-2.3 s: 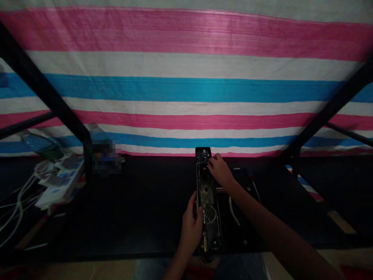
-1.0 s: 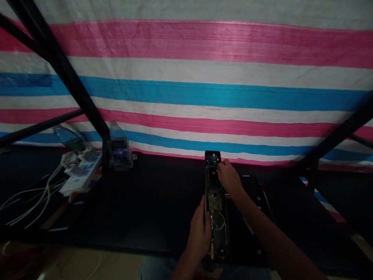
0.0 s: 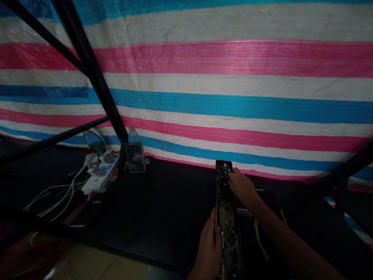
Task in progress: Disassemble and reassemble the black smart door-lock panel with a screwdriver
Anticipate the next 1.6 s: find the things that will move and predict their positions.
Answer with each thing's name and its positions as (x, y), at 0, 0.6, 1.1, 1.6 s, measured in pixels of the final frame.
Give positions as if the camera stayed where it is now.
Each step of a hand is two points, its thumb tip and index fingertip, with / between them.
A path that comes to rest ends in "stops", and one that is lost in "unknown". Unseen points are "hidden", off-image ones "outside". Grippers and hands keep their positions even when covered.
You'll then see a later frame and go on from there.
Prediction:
right hand: (230, 179)/(229, 179) (230, 181)/(227, 180) (230, 180)/(227, 178) (240, 197)/(236, 194)

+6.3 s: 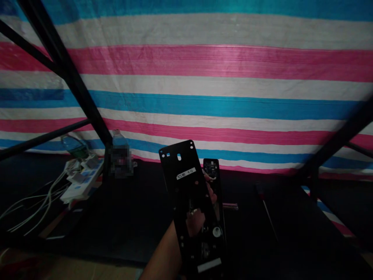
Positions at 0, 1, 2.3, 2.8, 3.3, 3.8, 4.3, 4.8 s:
black smart door-lock panel body: (217, 208) (214, 219) (212, 211) stops

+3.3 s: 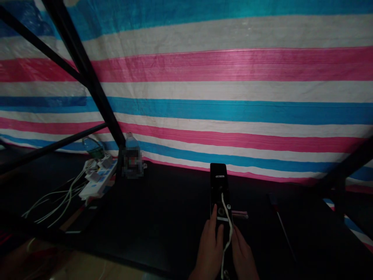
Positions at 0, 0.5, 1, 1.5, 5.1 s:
left hand: (220, 225)/(215, 207) (218, 236)/(210, 216) stops
right hand: (231, 229)/(225, 222) (239, 204)/(236, 200) (223, 185)/(221, 190) (223, 195)/(219, 195) unknown

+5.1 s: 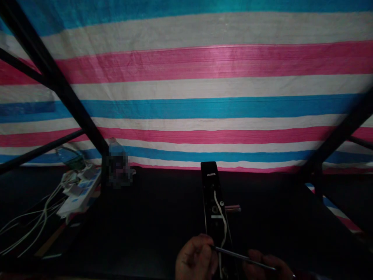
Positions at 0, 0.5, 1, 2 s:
screwdriver with red and blue handle: hidden hidden (285, 248) (240, 205)

